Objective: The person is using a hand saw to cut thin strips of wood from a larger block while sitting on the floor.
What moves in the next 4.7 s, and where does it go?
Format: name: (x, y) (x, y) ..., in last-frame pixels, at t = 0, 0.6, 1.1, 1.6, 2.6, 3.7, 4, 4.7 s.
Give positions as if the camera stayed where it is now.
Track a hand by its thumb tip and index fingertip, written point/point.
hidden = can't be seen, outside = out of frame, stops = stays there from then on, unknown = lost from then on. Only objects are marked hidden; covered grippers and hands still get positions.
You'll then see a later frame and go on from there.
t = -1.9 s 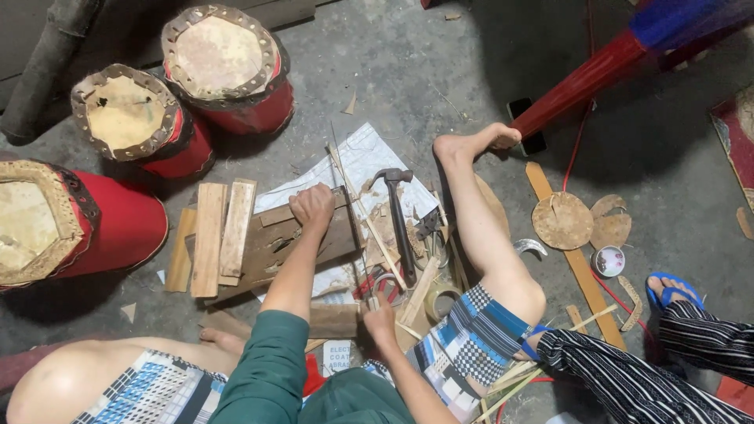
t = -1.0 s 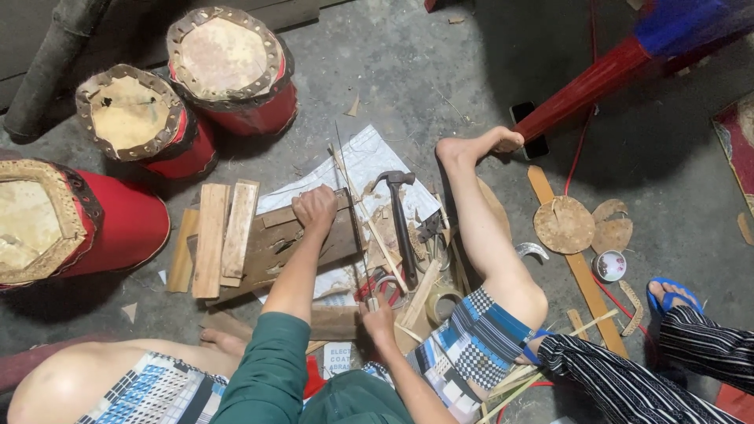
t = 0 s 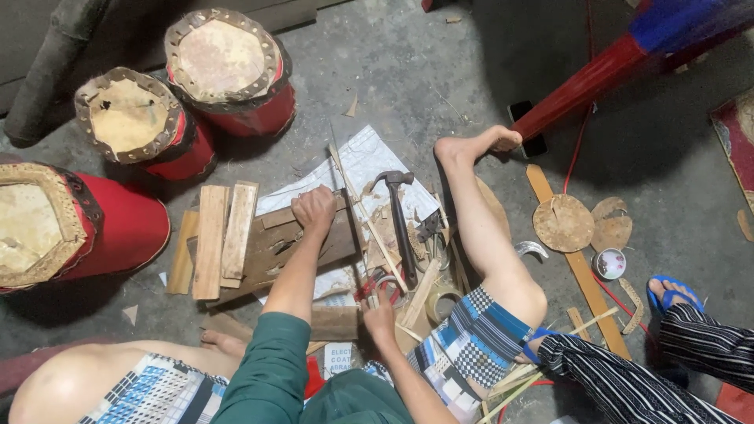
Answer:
left hand: (321, 186)/(324, 201) (321, 187)/(324, 201) (320, 186)/(323, 200) (319, 186)/(323, 200) (318, 186)/(323, 202) (320, 183)/(318, 195) (317, 190)/(319, 202) (324, 188)/(318, 180)
right hand: (364, 302)/(371, 295) (359, 296)/(369, 292) (356, 299)/(365, 295) (353, 286)/(362, 279) (351, 314)/(359, 308) (356, 321)/(366, 311) (357, 314)/(364, 304) (358, 327)/(368, 312)

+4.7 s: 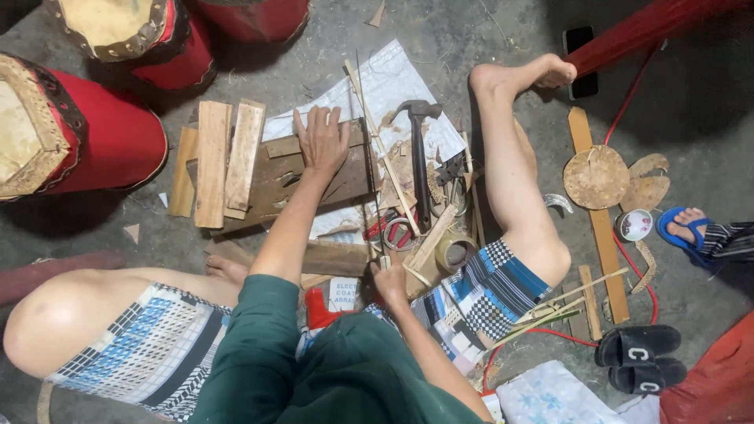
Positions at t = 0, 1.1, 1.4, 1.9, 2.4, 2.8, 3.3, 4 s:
hand saw: (372, 172) (364, 150) (360, 137) (360, 137) (366, 160) (366, 165) (365, 157) (363, 146)
left hand: (345, 118)/(338, 109) (335, 115)/(337, 131) stops
right hand: (369, 267)/(380, 253) (365, 239)/(374, 229) (364, 223)/(372, 213) (366, 231)/(374, 222) (356, 255)/(366, 244) (353, 258)/(366, 247) (352, 248)/(367, 241) (381, 230)/(414, 201)

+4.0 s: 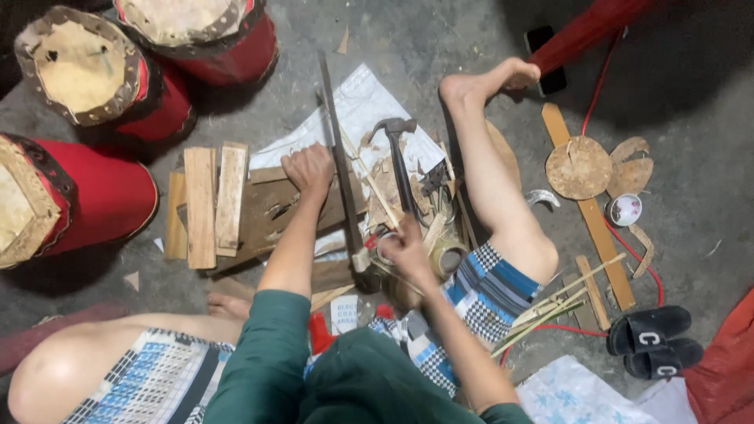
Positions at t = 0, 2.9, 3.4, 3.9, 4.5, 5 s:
black smartphone: (545, 61) (515, 189) (519, 187) (523, 182) (534, 173) (534, 173)
left hand: (317, 144)/(321, 160) (312, 148)/(312, 163) (310, 148)/(310, 162) (309, 147)/(310, 162) (316, 139)/(311, 146) (315, 148)/(313, 137)
right hand: (370, 251)/(400, 217) (480, 196)/(527, 200) (487, 195)/(532, 204) (497, 190)/(540, 198) (353, 263)/(392, 234) (344, 270)/(372, 248)

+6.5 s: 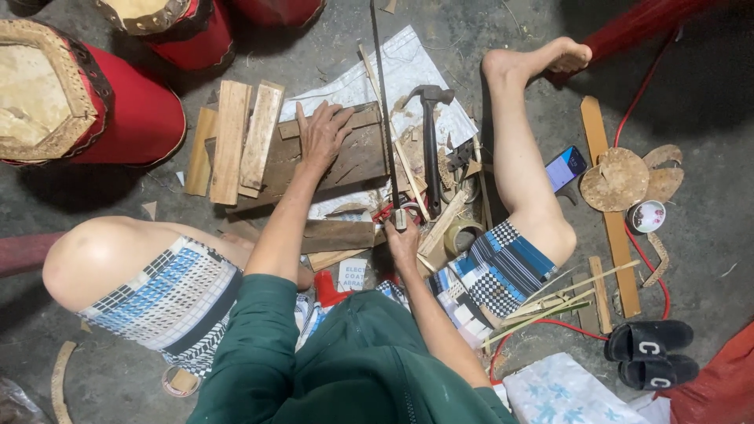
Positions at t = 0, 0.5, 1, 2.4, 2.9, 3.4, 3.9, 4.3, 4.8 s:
hand saw: (386, 124) (378, 124) (376, 127) (372, 115) (371, 104) (375, 135) (375, 129) (375, 131) (374, 117)
left hand: (350, 129)/(352, 111) (349, 130)/(351, 112) (358, 103)/(351, 100) (350, 98)/(351, 109) stops
right hand: (385, 221)/(390, 221) (386, 223)/(390, 222) (382, 224)/(386, 217) (374, 202)/(382, 203) (372, 192)/(381, 192) (373, 214)/(381, 217) (374, 217)/(383, 218) (375, 212)/(384, 216) (374, 202)/(384, 207)

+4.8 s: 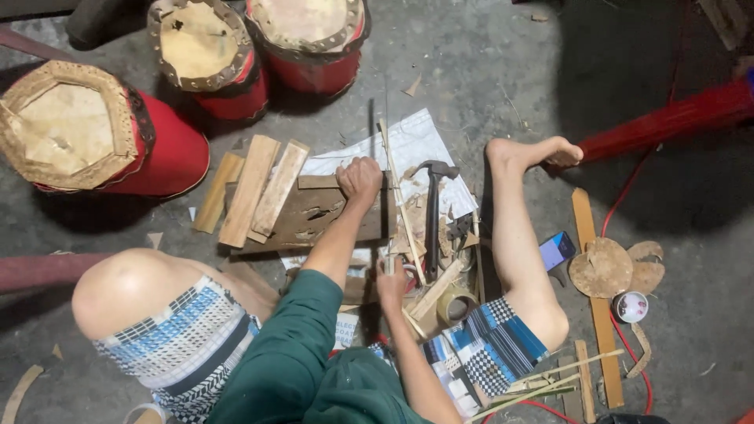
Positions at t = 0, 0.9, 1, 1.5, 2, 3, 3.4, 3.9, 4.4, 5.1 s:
hand saw: (388, 183) (382, 206) (383, 205) (385, 183) (384, 188) (383, 195) (385, 196) (384, 178) (384, 187) (382, 187)
right hand: (377, 261)/(386, 266) (372, 278)/(381, 284) (372, 279)/(382, 285) (371, 266)/(378, 268) (371, 269)/(378, 272) (370, 276)/(378, 280) (372, 275)/(379, 279) (374, 262)/(382, 267) (372, 265)/(380, 269) (371, 271)/(379, 275)

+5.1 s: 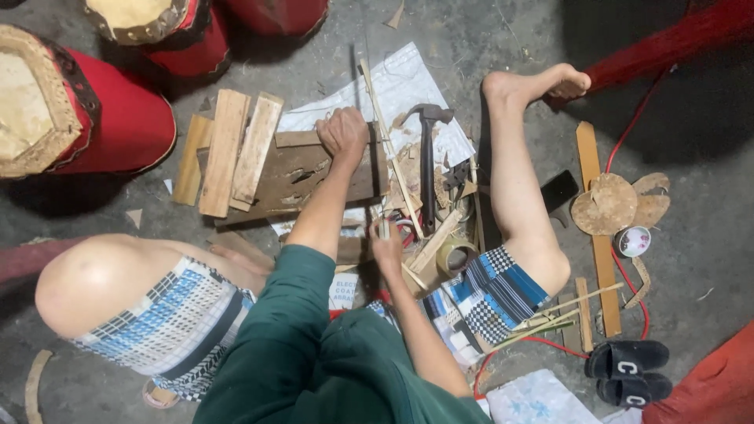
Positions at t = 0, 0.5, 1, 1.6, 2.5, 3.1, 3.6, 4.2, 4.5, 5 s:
hand saw: (376, 135) (375, 138) (377, 152) (380, 127) (381, 152) (381, 143) (401, 142) (451, 138) stops
thin brown wood strip: (328, 135) (327, 134) (328, 131) (333, 134) (332, 127) (328, 129) (330, 140) (362, 146) (371, 180) (360, 165)
left hand: (354, 106)/(356, 121) (355, 104)/(356, 119) (354, 102)/(356, 119) (357, 103)/(359, 119) (359, 98)/(359, 116) (358, 97)/(356, 112) (359, 136)/(359, 127) (377, 135)/(387, 116) (388, 157)/(391, 123) (395, 168)/(420, 139)
right hand: (372, 227)/(381, 230) (371, 226)/(378, 229) (367, 238)/(375, 242) (370, 221)/(381, 222) (371, 235)/(379, 239) (376, 234)/(384, 235) (397, 226)/(408, 220) (415, 203)/(435, 210) (410, 208)/(433, 207) (406, 206)/(429, 204)

